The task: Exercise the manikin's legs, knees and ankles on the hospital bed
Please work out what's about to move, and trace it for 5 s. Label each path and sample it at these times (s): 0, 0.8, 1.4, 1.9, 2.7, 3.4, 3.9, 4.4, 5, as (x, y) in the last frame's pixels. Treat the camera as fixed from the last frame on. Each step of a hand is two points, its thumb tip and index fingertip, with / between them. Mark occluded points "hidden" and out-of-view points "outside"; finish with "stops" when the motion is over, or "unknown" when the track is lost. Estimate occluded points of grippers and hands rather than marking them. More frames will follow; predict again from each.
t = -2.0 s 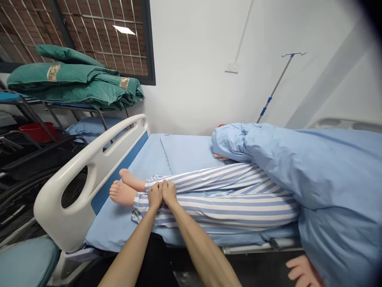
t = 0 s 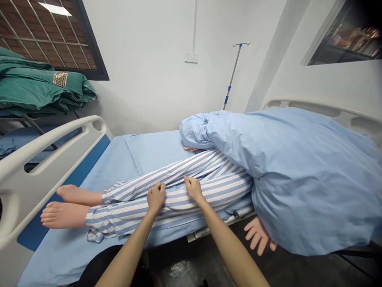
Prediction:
manikin leg in striped pajamas: (164, 174) (164, 174) (164, 174) (164, 174) (164, 174) (164, 174) (164, 174) (155, 178) (195, 113)
left hand: (162, 185)/(161, 193) (190, 181)/(192, 184) (193, 181)/(193, 187) (208, 168)/(208, 175) (212, 177)/(214, 182) (125, 183)/(124, 180) (116, 193)/(115, 189) (78, 204)/(75, 193) (104, 215)/(114, 210)
right hand: (185, 175)/(188, 186) (193, 172)/(193, 182) (209, 172)/(211, 181) (215, 170)/(216, 179) (229, 162)/(232, 171) (223, 166)/(224, 174) (166, 179)/(169, 178) (98, 205)/(100, 192) (183, 15)/(176, 51)

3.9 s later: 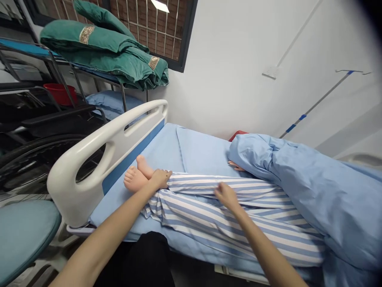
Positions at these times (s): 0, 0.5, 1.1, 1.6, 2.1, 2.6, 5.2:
manikin leg in striped pajamas: (209, 184) (211, 185) (302, 143) (249, 170) (215, 188) (262, 144) (205, 179)
left hand: (171, 179)/(170, 175) (149, 177)/(149, 166) (161, 197)/(166, 195) (164, 201)/(157, 203) (163, 199)/(160, 196) (274, 85)/(274, 85) (160, 175)/(156, 168)
right hand: (217, 190)/(218, 189) (155, 182)/(157, 170) outside/(356, 70) unknown

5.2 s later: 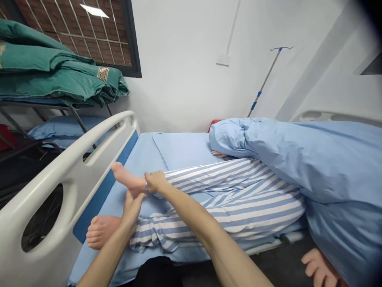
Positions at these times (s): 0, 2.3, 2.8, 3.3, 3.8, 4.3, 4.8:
manikin leg in striped pajamas: (194, 179) (217, 197) stops
manikin leg in striped pajamas: (206, 222) (256, 212) (300, 155) (222, 229) (247, 235) outside (225, 231)
left hand: (144, 195)/(138, 188) outside/(106, 184) unknown
right hand: (147, 192)/(148, 178) (141, 195)/(143, 166) (252, 85)/(233, 48) (134, 248)/(137, 224) (132, 227)/(140, 191) unknown

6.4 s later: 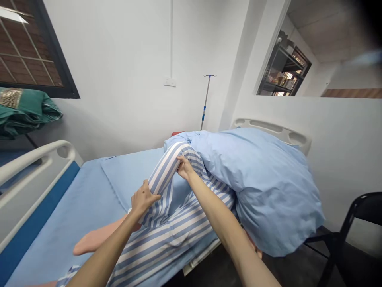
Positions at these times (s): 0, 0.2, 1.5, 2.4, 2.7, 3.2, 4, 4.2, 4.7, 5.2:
manikin leg in striped pajamas: (169, 162) (158, 168) (167, 165) (137, 199) (153, 182) (166, 167) (141, 191) (140, 194) (146, 199) (138, 207)
manikin leg in striped pajamas: (162, 245) (162, 245) (162, 245) (162, 245) (162, 245) (162, 245) (162, 245) (162, 245) (162, 245) (150, 245)
left hand: (157, 193)/(149, 183) (141, 198)/(135, 187) (145, 203)/(140, 195) (83, 239)/(92, 218) (116, 229)/(115, 219) (146, 206)/(140, 201) (88, 218)/(97, 207) (89, 217)/(98, 207) (96, 229)/(102, 212) outside/(101, 265)
right hand: (177, 158)/(176, 157) (171, 165)/(171, 164) (179, 160)/(177, 159) (160, 193)/(156, 191) (170, 177)/(168, 173) (179, 165)/(180, 163) (156, 194)/(156, 190) (154, 197)/(154, 194) (153, 201)/(153, 199) (148, 267)/(146, 261)

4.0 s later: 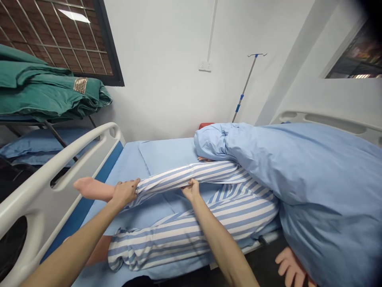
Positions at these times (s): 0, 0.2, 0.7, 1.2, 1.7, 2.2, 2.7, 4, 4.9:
manikin leg in striped pajamas: (176, 177) (174, 180) (177, 185) (176, 197) stops
manikin leg in striped pajamas: (182, 235) (182, 235) (182, 235) (181, 228) (177, 232) (185, 234) (190, 218) (225, 190) (203, 206)
left hand: (133, 192)/(139, 183) (134, 190)/(139, 183) (137, 201)/(142, 188) (134, 257)/(142, 233) (128, 261)/(138, 242) (126, 267)/(136, 248) (141, 248)/(147, 225) (201, 229)/(193, 221) (159, 243)/(163, 225)
right hand: (189, 183)/(189, 179) (187, 186)/(187, 183) (185, 189)/(184, 186) (183, 253)/(181, 246) (192, 262)/(190, 261) (200, 257)/(200, 251) (222, 247)/(222, 243) (253, 218)/(250, 204) (229, 232)/(228, 224)

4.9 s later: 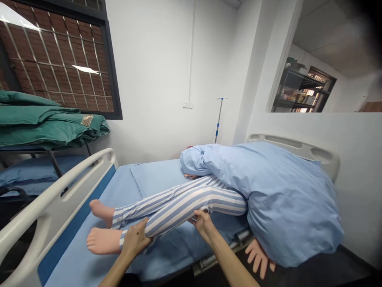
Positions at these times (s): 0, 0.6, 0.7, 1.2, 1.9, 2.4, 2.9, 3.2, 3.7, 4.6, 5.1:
manikin leg in striped pajamas: (183, 206) (170, 230) (170, 229) (173, 224) (202, 187) (197, 189) (180, 210) (174, 220) (175, 220) (205, 189) (189, 199)
left hand: (147, 235)/(151, 222) (120, 248)/(131, 231) (120, 248)/(131, 232) (126, 246)/(134, 229) (181, 221)/(178, 213) (171, 222)/(170, 210) (134, 235)/(141, 219) (124, 237)/(134, 222) (125, 242)/(134, 226) (184, 226)/(181, 216) (152, 228)/(155, 212)
right hand: (195, 212)/(196, 208) (186, 237)/(183, 230) (186, 238)/(183, 231) (193, 230)/(191, 225) (214, 194)/(211, 186) (211, 197)/(210, 190) (196, 223)/(197, 220) (187, 237)/(189, 231) (188, 238)/(186, 229) (218, 196)/(217, 191) (203, 208)/(204, 206)

